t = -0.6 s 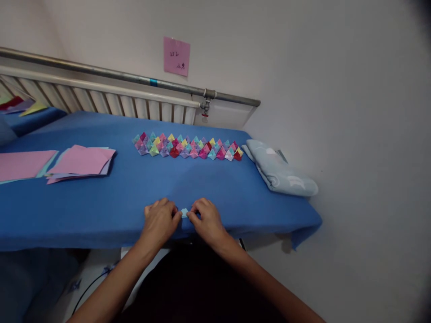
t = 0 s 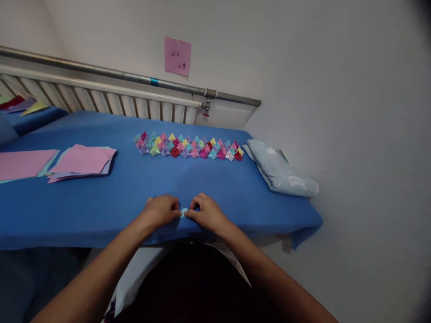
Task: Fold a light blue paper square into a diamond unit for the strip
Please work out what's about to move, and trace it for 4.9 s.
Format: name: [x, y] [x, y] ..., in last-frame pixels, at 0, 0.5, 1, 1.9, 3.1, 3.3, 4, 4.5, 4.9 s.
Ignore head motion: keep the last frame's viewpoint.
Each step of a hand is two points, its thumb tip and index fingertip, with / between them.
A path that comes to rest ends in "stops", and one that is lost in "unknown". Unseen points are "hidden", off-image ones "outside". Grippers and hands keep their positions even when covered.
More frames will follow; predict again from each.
light blue folded origami piece: [184, 213] [185, 214] [183, 214] [185, 213] [184, 167] stops
left hand: [179, 210]/[175, 212] [179, 215]/[170, 214] [179, 216]/[170, 214] [178, 214]/[168, 213] [179, 165]/[182, 166] [181, 164]/[184, 165] [182, 166]/[183, 168] [180, 165]/[181, 168] [176, 164]/[176, 167]
right hand: [186, 212]/[191, 212] [188, 215]/[192, 212] [188, 214]/[191, 211] [189, 215]/[190, 210] [188, 171]/[185, 165] [189, 172]/[184, 166] [186, 166]/[183, 167] [187, 166]/[185, 168] [191, 165]/[188, 166]

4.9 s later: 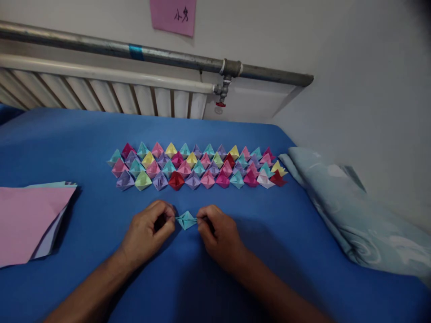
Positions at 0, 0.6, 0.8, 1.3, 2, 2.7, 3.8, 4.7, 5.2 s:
light blue folded origami piece: [186, 220] [186, 221] [186, 221] [185, 220] [182, 232] [181, 229] [181, 229] [182, 227] [181, 233]
left hand: [173, 216]/[173, 220] [173, 220]/[179, 221] [180, 222]/[178, 225] [174, 222]/[177, 220] [176, 223]/[181, 220] [175, 221]/[179, 224] [173, 220]/[174, 226] [176, 220]/[187, 214] [172, 226]/[178, 222]
right hand: [201, 219]/[196, 223] [203, 223]/[193, 224] [203, 223]/[195, 226] [200, 225]/[190, 224] [190, 230]/[181, 232] [191, 228]/[181, 225] [189, 226]/[181, 226] [190, 240]/[179, 240] [193, 235]/[184, 227]

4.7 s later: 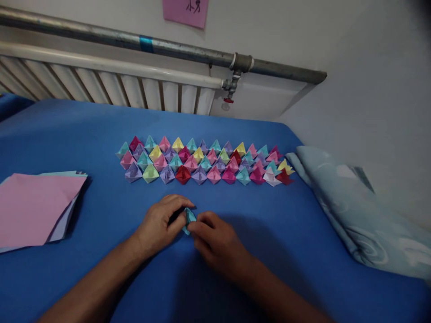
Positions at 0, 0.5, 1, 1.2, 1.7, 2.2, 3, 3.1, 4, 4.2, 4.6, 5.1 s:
light blue folded origami piece: [189, 220] [188, 225] [187, 228] [185, 231] [189, 231] [190, 229] stops
left hand: [183, 212]/[194, 208] [179, 218]/[185, 215] [180, 224]/[189, 219] [182, 227]/[188, 223] [185, 224]/[189, 220] [186, 220]/[183, 228] [185, 219]/[182, 227] [185, 219]/[183, 227] [185, 219]/[185, 225] [186, 219]/[185, 224] [186, 219]/[184, 226] [187, 219]/[183, 228]
right hand: [197, 233]/[186, 232] [200, 228]/[191, 220] [194, 231]/[190, 215] [193, 233]/[190, 213] [196, 228]/[189, 212] [195, 221]/[189, 211] [202, 232]/[191, 227] [202, 232]/[190, 225] [201, 232]/[191, 230] [201, 223]/[198, 223] [197, 218]/[197, 217] [196, 220]/[197, 217]

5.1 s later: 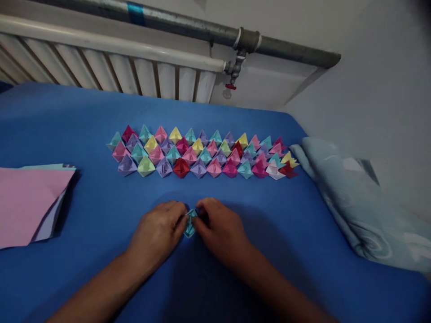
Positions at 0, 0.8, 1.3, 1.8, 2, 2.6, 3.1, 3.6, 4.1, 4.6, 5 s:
light blue folded origami piece: [190, 223] [190, 224] [193, 220] [194, 221] [191, 217] [192, 215] [159, 205] [98, 164] [107, 164] stops
left hand: [186, 216]/[182, 224] [184, 219]/[184, 222] [188, 216]/[187, 217] [188, 213]/[189, 217] [178, 205]/[183, 203] [195, 232]/[197, 230] [153, 223]/[157, 224] [88, 172]/[91, 175] [95, 172]/[100, 174] [89, 173]/[95, 166] [33, 167]/[43, 163]
right hand: [196, 216]/[196, 213] [197, 220]/[194, 210] [198, 215]/[195, 218] [198, 213]/[193, 213] [210, 208]/[205, 206] [211, 203]/[211, 203] [209, 206]/[209, 207] [206, 202]/[207, 205] stops

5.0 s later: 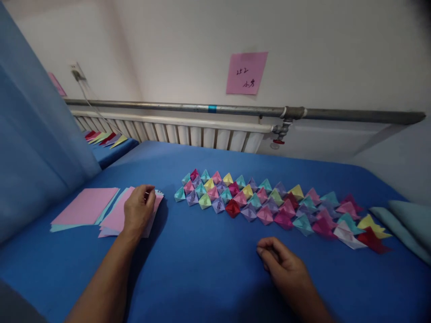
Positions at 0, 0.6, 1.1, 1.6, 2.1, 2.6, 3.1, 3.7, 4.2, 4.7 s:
left hand: [154, 190]/[155, 188] [163, 196]/[167, 193] [178, 201]/[178, 193] [179, 200]/[180, 196] [181, 201]/[180, 196] [179, 193]/[178, 195] [176, 199]/[177, 196] [176, 192]/[175, 192] [181, 194]/[181, 195] [180, 194]/[180, 198]

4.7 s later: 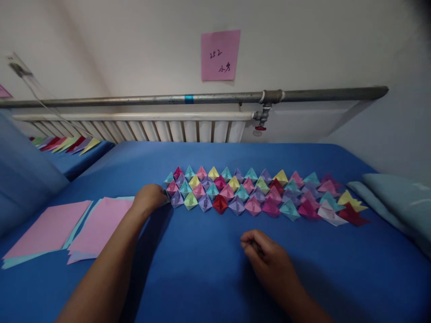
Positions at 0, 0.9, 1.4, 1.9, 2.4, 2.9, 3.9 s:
pink paper square: [100, 226] [100, 226] [100, 226] [98, 224] [87, 228] outside outside
left hand: [163, 198]/[163, 201] [166, 194]/[161, 200] [168, 231]/[166, 237] [125, 232]/[123, 220] [102, 234]/[109, 229] outside outside
right hand: [245, 241]/[243, 248] [246, 242]/[243, 249] [244, 244]/[243, 249] [242, 246]/[240, 247] [246, 248]/[244, 252] outside/[273, 314] outside

